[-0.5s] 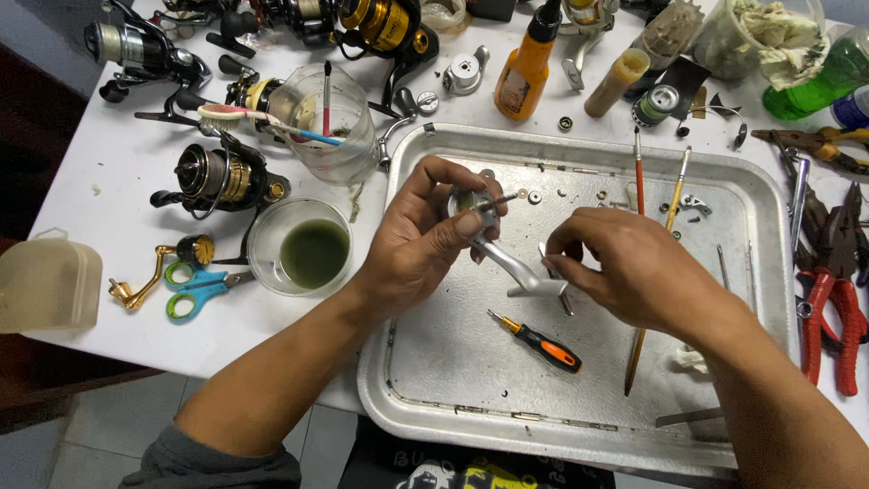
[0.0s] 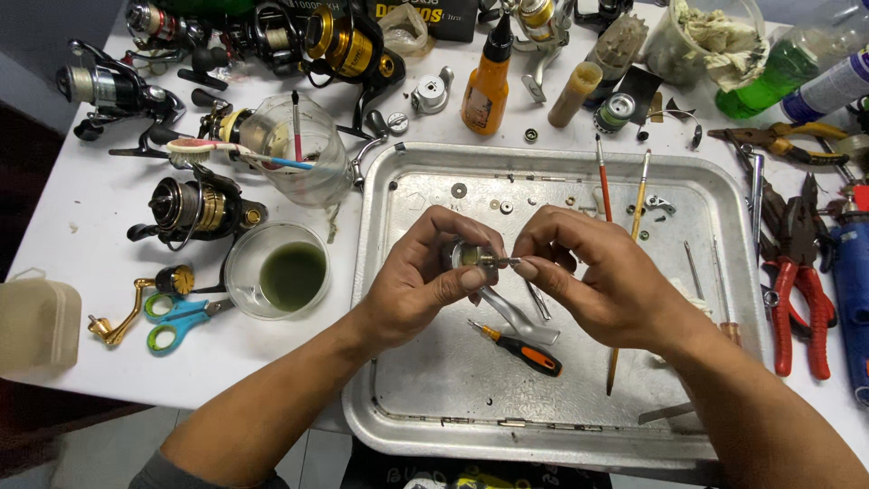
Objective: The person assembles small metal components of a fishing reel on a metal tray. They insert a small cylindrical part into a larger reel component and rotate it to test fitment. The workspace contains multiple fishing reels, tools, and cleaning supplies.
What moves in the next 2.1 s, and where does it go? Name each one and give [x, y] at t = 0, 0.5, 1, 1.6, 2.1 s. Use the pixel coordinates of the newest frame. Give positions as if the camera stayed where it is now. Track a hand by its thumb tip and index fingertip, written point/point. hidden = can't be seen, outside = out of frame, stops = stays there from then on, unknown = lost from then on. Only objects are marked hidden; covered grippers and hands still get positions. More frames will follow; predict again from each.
silver fishing reel body with shaft: [481, 269] [482, 271] [476, 271] [472, 263] [474, 248]
small metal washer: [515, 261] [501, 266] [503, 265] [498, 255] hidden
left hand: [481, 276]/[480, 244] [487, 284]/[483, 251] [491, 283]/[490, 249] [489, 274]/[484, 240] [479, 246]/[470, 219]
right hand: [519, 264]/[522, 268] [513, 270]/[512, 274] [508, 264]/[507, 278] [502, 256]/[508, 256] [500, 239]/[526, 239]

